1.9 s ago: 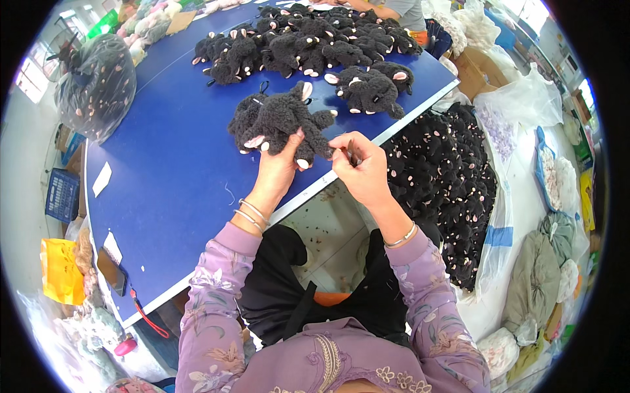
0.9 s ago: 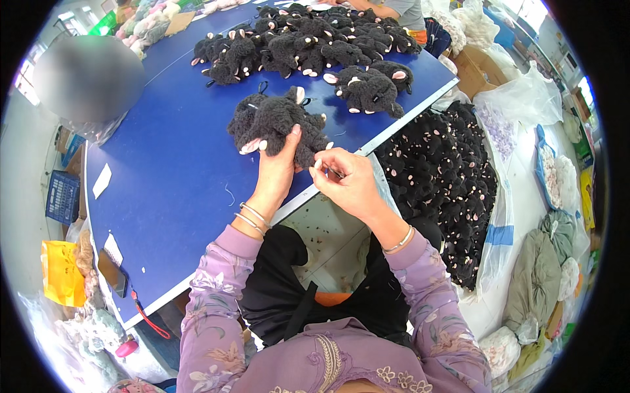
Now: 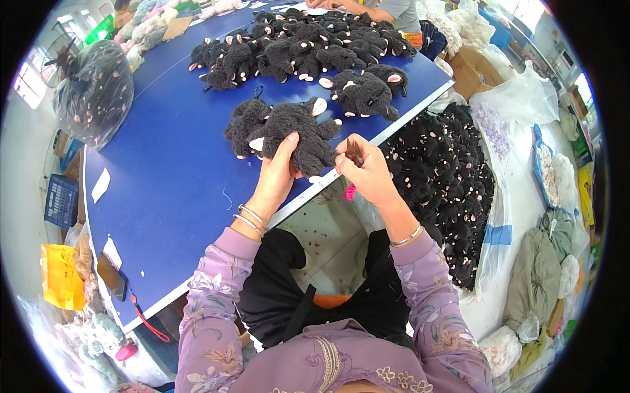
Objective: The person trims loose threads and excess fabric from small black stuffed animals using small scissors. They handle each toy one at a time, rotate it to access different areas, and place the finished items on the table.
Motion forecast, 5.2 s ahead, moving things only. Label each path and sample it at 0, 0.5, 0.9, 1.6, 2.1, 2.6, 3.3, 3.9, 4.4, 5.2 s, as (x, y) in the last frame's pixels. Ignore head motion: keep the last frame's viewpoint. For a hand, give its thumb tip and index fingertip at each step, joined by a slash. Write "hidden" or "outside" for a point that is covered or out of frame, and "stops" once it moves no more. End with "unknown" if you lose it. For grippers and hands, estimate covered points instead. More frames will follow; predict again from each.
small thread scissors with pink cord: (353, 153) (343, 164) (382, 150) (451, 127) (384, 107) (379, 128) (365, 140) (366, 134) (343, 157) (360, 105)
black plush toy: (298, 136) (309, 139) (317, 147) (451, 63) hidden hidden hidden hidden hidden hidden
black plush toy: (367, 96) (367, 96) (367, 96) (367, 96) (362, 90) (345, 148) (313, 142) (295, 133) (299, 133) hidden
black plush toy: (344, 83) (344, 83) (344, 83) (344, 83) (344, 83) (344, 83) (344, 83) (344, 83) (344, 83) (328, 101)
left hand: (292, 135)/(303, 130) (289, 133)/(303, 126) (301, 140)/(315, 141) (321, 158)/(332, 154) (325, 164)/(334, 161) (319, 157)/(325, 143) (316, 155)/(316, 142) (285, 133)/(294, 124) (289, 131)/(301, 134) (297, 140)/(305, 145)
right hand: (336, 161)/(341, 159) (325, 173)/(323, 164) (337, 147)/(334, 141) (465, 107)/(458, 98) (370, 108)/(373, 103) (370, 134)/(355, 134) (360, 117)/(350, 129) (344, 135)/(346, 138) (326, 153)/(335, 142) (352, 102)/(351, 107)

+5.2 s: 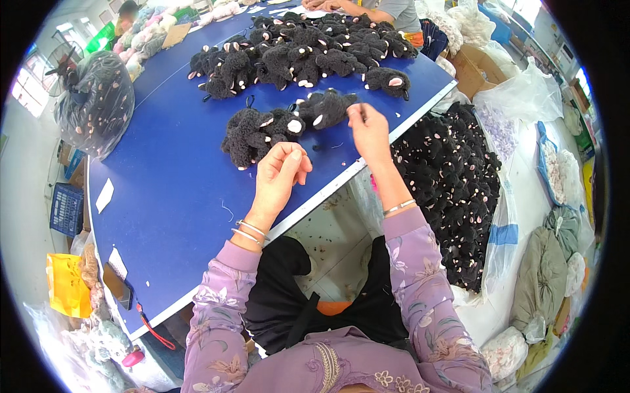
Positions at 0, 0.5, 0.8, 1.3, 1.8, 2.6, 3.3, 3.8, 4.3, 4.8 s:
small thread scissors with pink cord: (361, 110) (377, 118) (365, 132) (415, 138) (377, 136) (368, 135) (348, 159) (343, 167) (358, 155) (355, 166)
black plush toy: (327, 108) (359, 166) (331, 162) (389, 108) hidden hidden hidden hidden hidden hidden
black plush toy: (245, 136) (245, 136) (245, 136) (245, 136) (261, 127) (232, 110) stops
black plush toy: (282, 126) (282, 126) (282, 126) (282, 126) (282, 126) (331, 171) (290, 143) stops
left hand: (296, 151)/(305, 155) (331, 187)/(335, 157) (324, 172)/(322, 156) (298, 149)/(304, 139) (299, 167)/(294, 143) (320, 166)/(326, 161) (278, 142)/(286, 143) (279, 144)/(291, 145) (281, 143)/(290, 135) (269, 140)/(279, 137)
right hand: (352, 108)/(351, 113) (359, 124)/(354, 127) (365, 116)/(348, 126) (425, 113)/(416, 119) (357, 138)/(356, 137) (350, 136)/(340, 137) (324, 163)/(328, 146) (324, 167)/(324, 148) (333, 153)/(336, 146) (327, 167)/(335, 162)

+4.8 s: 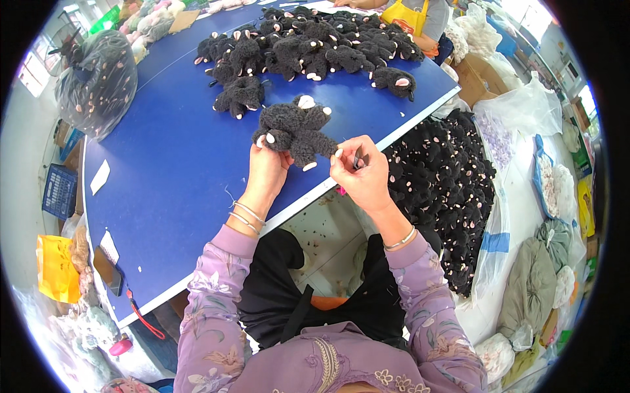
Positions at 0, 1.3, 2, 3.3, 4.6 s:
small thread scissors with pink cord: (360, 159) (388, 139) (396, 156) (353, 162) (335, 176)
black plush toy: (240, 96) (240, 96) (240, 96) (304, 137) (293, 138)
black plush toy: (297, 131) (306, 134) (390, 103) hidden hidden
left hand: (275, 128)/(285, 127) (291, 131)/(302, 130) (287, 123)/(303, 123) (280, 127)/(294, 127) (273, 124)/(280, 118)
right hand: (332, 159)/(341, 154) (360, 132)/(360, 139) (403, 127)/(393, 115) (333, 158)/(340, 148) (316, 181)/(325, 177)

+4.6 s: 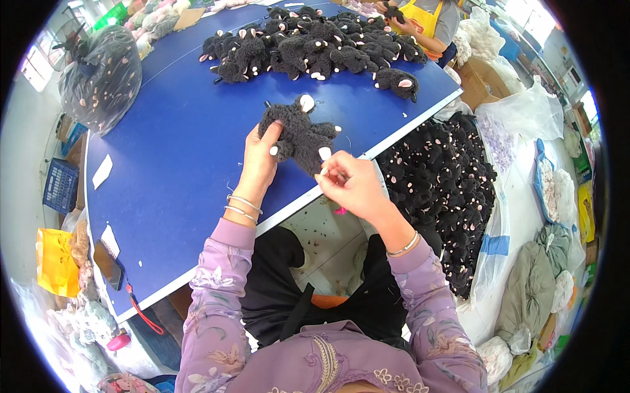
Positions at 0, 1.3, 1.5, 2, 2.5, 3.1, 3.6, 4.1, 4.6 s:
small thread scissors with pink cord: (338, 174) (412, 124) (377, 122) (390, 141) (402, 121) (412, 103) (427, 138) (429, 138) (397, 142)
black plush toy: (397, 83) (397, 83) (397, 83) (397, 83) (397, 83) (412, 93) (392, 157) (390, 163) (374, 181)
black plush toy: (298, 136) (524, 132) (486, 158) hidden hidden hidden hidden hidden hidden
black plush toy: (250, 53) (250, 53) (250, 53) (250, 53) (285, 115) (346, 172) (371, 148) (337, 136) (340, 133)
black plush toy: (231, 71) (231, 71) (231, 71) (231, 71) (252, 115) (303, 136) stops
bunch of black plush toys: hidden (224, 47) (224, 47) (224, 47) (269, 78) (273, 89) stops
left hand: (278, 122)/(284, 117) (241, 82)/(246, 85) (205, 60)/(201, 62) (216, 27)/(212, 29) (283, 60)/(272, 57) (330, 208)/(343, 170) (365, 177)/(367, 126) (346, 155)/(344, 128) (355, 173)/(372, 177)
right hand: (320, 179)/(329, 175) (404, 113)/(395, 114) (368, 117)/(363, 123) (377, 137)/(369, 139) (371, 125)/(363, 129) (406, 103)/(416, 96) (414, 137)/(406, 138) (416, 139)/(405, 132) (385, 146)/(376, 151)

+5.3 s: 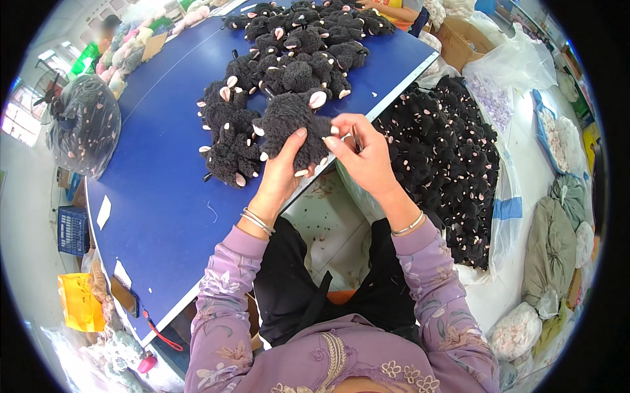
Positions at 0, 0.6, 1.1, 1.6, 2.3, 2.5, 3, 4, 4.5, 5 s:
small thread scissors with pink cord: (355, 140) (336, 154) (412, 137) (321, 134) (341, 140) (335, 141) (305, 163) (345, 135) (357, 133) (411, 117)
black plush toy: (293, 128) (286, 128) (429, 79) hidden hidden hidden hidden hidden hidden hidden
black plush toy: (295, 134) (295, 134) (295, 134) (299, 127) (274, 117) (264, 124) (255, 127) (278, 124) (306, 139) (364, 93)
left hand: (301, 132)/(310, 127) (297, 127)/(304, 126) (251, 114)/(265, 113) (282, 123)/(293, 128) (285, 128)/(304, 120) (294, 127)/(304, 135) (283, 122)/(292, 127) (287, 116)/(296, 125) (308, 137)/(313, 129) (250, 112)/(282, 110)
right hand: (336, 137)/(337, 136) (317, 155)/(322, 145) (415, 98)/(405, 96) (320, 140)/(326, 130) (314, 149)/(319, 143) (306, 148)/(316, 148) (294, 163)/(295, 150) (323, 140)/(328, 144) (335, 142)/(334, 135) (407, 100)/(401, 101)

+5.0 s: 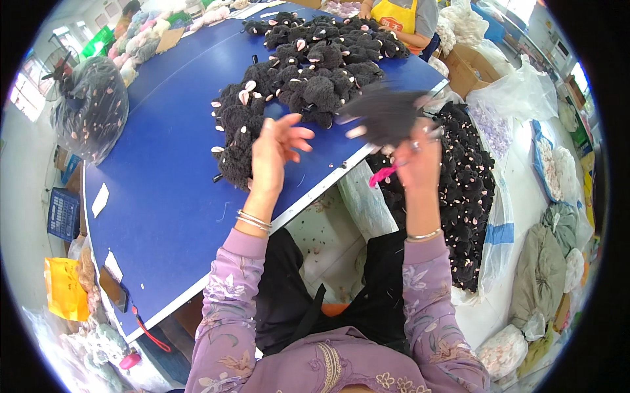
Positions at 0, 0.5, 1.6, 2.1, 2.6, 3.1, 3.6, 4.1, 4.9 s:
small thread scissors with pink cord: (421, 140) (392, 137) (360, 142) (357, 152) (356, 155) (355, 152) (374, 147) (339, 151) (339, 152)
black plush toy: (237, 160) (238, 162) (321, 149) (319, 143) (321, 146) (321, 146) (309, 141) (314, 139) (317, 141)
left hand: (269, 119)/(300, 121) (271, 154)/(257, 132) (313, 135)/(319, 138) (315, 140)/(311, 142) (319, 142)/(315, 143) (321, 144)/(313, 145) (300, 134)/(298, 132) (312, 138)/(305, 134) (318, 142)/(313, 137)
right hand: (419, 125)/(413, 125) (376, 138)/(370, 139) (336, 146)/(342, 129) (338, 143)/(340, 146) (336, 149)/(340, 152) (332, 150)/(337, 148) (357, 143)/(356, 161) (337, 159)/(344, 166) (338, 155)/(343, 162)

